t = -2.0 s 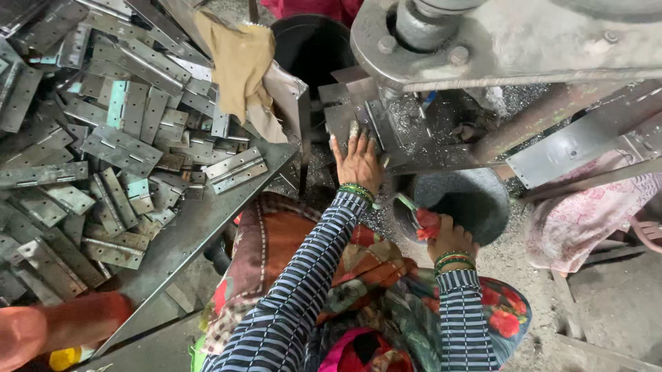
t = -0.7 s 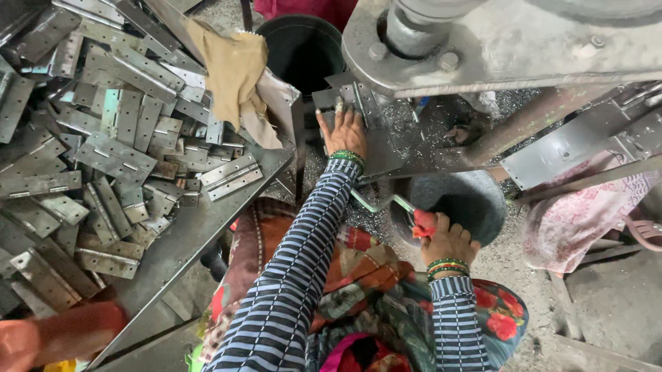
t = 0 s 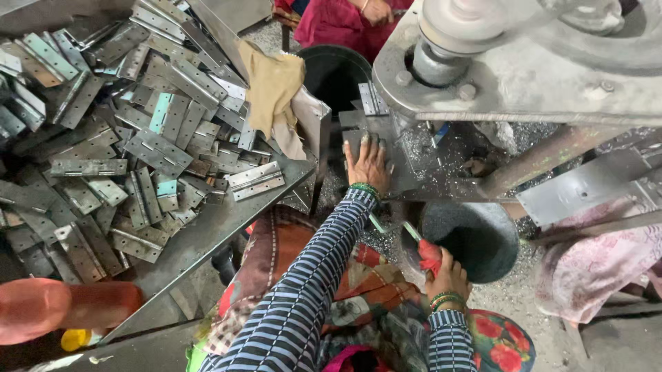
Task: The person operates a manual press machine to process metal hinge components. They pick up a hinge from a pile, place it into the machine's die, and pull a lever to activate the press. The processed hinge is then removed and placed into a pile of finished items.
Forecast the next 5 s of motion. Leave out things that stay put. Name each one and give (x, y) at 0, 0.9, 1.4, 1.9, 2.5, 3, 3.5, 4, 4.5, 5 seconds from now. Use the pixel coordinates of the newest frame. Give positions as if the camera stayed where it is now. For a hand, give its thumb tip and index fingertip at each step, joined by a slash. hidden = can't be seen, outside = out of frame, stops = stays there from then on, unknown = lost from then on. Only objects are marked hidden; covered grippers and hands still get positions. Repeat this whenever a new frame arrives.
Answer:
shiny steel hinge: (255, 181) (255, 181) (255, 181) (255, 181) (255, 181) (255, 181) (255, 181) (262, 165) (275, 70) (294, 144)
orange patterned blanket: (300, 269) (285, 277) (303, 295) (299, 289) (302, 278) (301, 279) (304, 271) stops
left hand: (393, 161)/(383, 139) (352, 251)/(355, 233) (393, 301)/(403, 280) (389, 289)/(385, 285) (390, 289)/(392, 278) (394, 303)/(400, 289) (343, 220)/(341, 205) (271, 172)/(276, 155) (274, 78)/(260, 67) (306, 156)/(294, 135)
right hand: (427, 273)/(445, 246) (427, 263)/(444, 240) (421, 255)/(440, 235) (421, 254)/(442, 234) (425, 255)/(445, 233) (424, 257)/(445, 233) (430, 262)/(448, 237) (432, 270)/(449, 245) (428, 272)/(446, 248) (435, 268)/(450, 243)

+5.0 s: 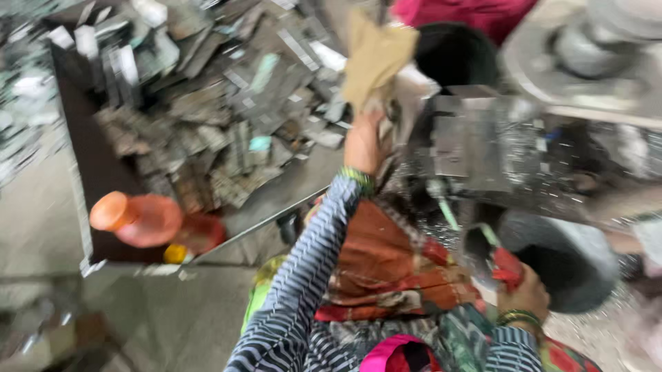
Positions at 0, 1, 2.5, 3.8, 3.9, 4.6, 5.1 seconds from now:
green press lever with red cloth grip: (504, 263) (499, 262) (505, 256) (489, 262) stops
shiny steel hinge: (381, 122) (317, 131) stops
wide grey steel hinge: (259, 112) (284, 120) (481, 157) (477, 131) (478, 130) (473, 116) (482, 204)
left hand: (389, 137)/(381, 113) (284, 125)/(267, 120) (486, 200)/(472, 172) (470, 163)/(470, 140) (468, 163)/(471, 138) (469, 138)/(473, 115) (454, 211)/(474, 201)
right hand: (498, 281)/(523, 260) (493, 281)/(518, 261) (501, 274)/(530, 260) (483, 280)/(513, 256) (480, 280)/(506, 258) (480, 288)/(506, 260) (481, 280)/(510, 259)

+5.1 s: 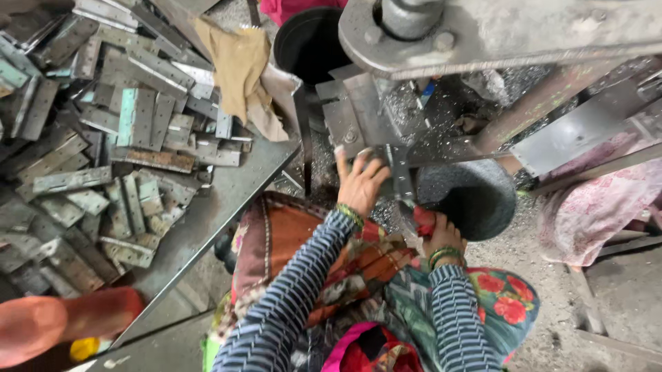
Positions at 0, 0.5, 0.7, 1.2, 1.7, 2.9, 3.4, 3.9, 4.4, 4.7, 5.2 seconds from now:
wide grey steel hinge: (393, 172) (378, 135) (386, 153) (385, 153) (397, 144) (384, 141) (382, 132) (378, 133) (372, 120) (372, 117) (371, 107)
left hand: (375, 185)/(389, 171) (397, 170)/(381, 135) (377, 162)/(368, 146) (377, 181)/(357, 170) (375, 165)/(370, 158) (397, 167)/(378, 141) (395, 165)/(377, 137) (388, 162)/(375, 138) (379, 153)/(370, 130) (377, 141)/(371, 123) (370, 131)/(366, 114)
right hand: (421, 237)/(438, 209) (427, 238)/(441, 209) (428, 237)/(441, 209) (427, 237)/(441, 208) (426, 235)/(441, 209) (431, 232)/(449, 210) (430, 234)/(444, 209) (422, 235)/(436, 208) (421, 239)/(438, 206) (432, 227)/(450, 203) (427, 234)/(445, 209)

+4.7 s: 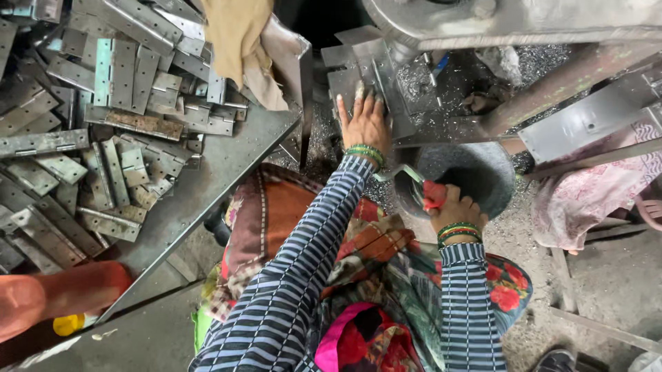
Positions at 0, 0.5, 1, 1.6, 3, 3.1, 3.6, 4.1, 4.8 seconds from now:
green press lever with red cloth grip: (430, 192) (425, 197) (417, 199) (428, 195) (430, 196) (427, 197) (425, 199) (430, 189) (422, 200)
wide grey steel hinge: (378, 91) (376, 80) (367, 63) hidden hidden hidden hidden hidden hidden
dull steel hinge: (160, 150) (160, 150) (160, 150) (160, 150) (179, 150) (221, 137) (387, 121) (387, 110) (379, 90)
left hand: (381, 118)/(375, 98) (374, 107)/(370, 87) (369, 98)/(371, 77) (377, 136)/(373, 114) (192, 147)/(193, 140) (210, 147)/(214, 125) (377, 105)/(364, 91) (399, 140)/(378, 109) (392, 121)/(375, 98)
right hand: (429, 209)/(449, 187) (423, 217)/(443, 192) (412, 223)/(434, 194) (427, 214)/(443, 189) (429, 217)/(443, 192) (426, 218)/(441, 193) (425, 220)/(442, 193) (431, 212)/(452, 188) (423, 218)/(439, 192)

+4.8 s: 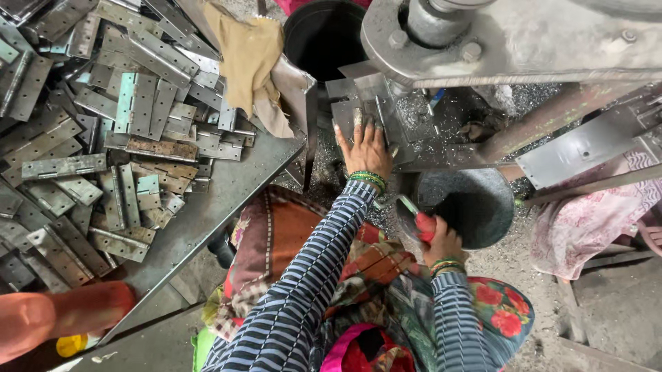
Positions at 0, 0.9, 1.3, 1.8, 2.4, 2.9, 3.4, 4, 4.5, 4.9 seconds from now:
dull steel hinge: (380, 118) (380, 123) (376, 107) (370, 94) (394, 152) (389, 136) (395, 146) (386, 134) (386, 135) (380, 123)
left hand: (393, 147)/(376, 125) (388, 149)/(375, 131) (379, 139)/(375, 118) (366, 117)/(368, 101) (378, 182)/(378, 156) (404, 147)/(393, 127) (404, 177)/(387, 144) (399, 164)/(379, 135) (395, 169)/(380, 141) (388, 154)/(376, 128)

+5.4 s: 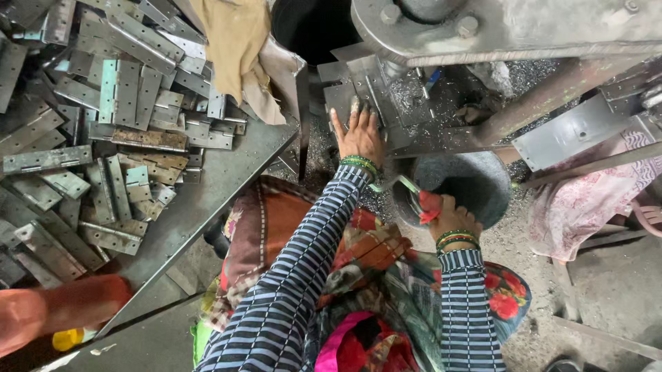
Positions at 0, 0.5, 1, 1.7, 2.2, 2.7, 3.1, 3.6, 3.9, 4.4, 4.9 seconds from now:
green press lever with red cloth grip: (426, 202) (420, 208) (416, 210) (429, 211) (429, 211) (429, 211) (429, 211) (429, 211) (425, 206) stops
dull steel hinge: (373, 102) (372, 93) (363, 75) hidden hidden hidden hidden hidden hidden hidden hidden
narrow steel hinge: (110, 188) (110, 188) (110, 188) (110, 188) (110, 188) (110, 188) (110, 188) (104, 186) (109, 191) (282, 152) (385, 131)
orange patterned blanket: (284, 227) (284, 227) (284, 227) (336, 255) (341, 278) (348, 263) (325, 256) stops
left hand: (376, 135)/(370, 112) (368, 121)/(367, 100) (362, 111)/(368, 91) (362, 164)/(358, 148) (303, 206)/(302, 188) (298, 218)/(292, 200) (200, 219)/(178, 197) (132, 202)/(121, 197) (135, 205)/(119, 203) (267, 170)/(263, 152) (393, 165)/(382, 134)
right hand: (431, 223)/(444, 199) (425, 229)/(436, 201) (414, 230)/(431, 201) (396, 265)/(398, 254) (433, 361)/(437, 348) (410, 309)/(412, 297) (417, 301)/(419, 290) (448, 231)/(455, 212) (420, 219)/(433, 192) (422, 224)/(435, 200) (424, 222)/(439, 198)

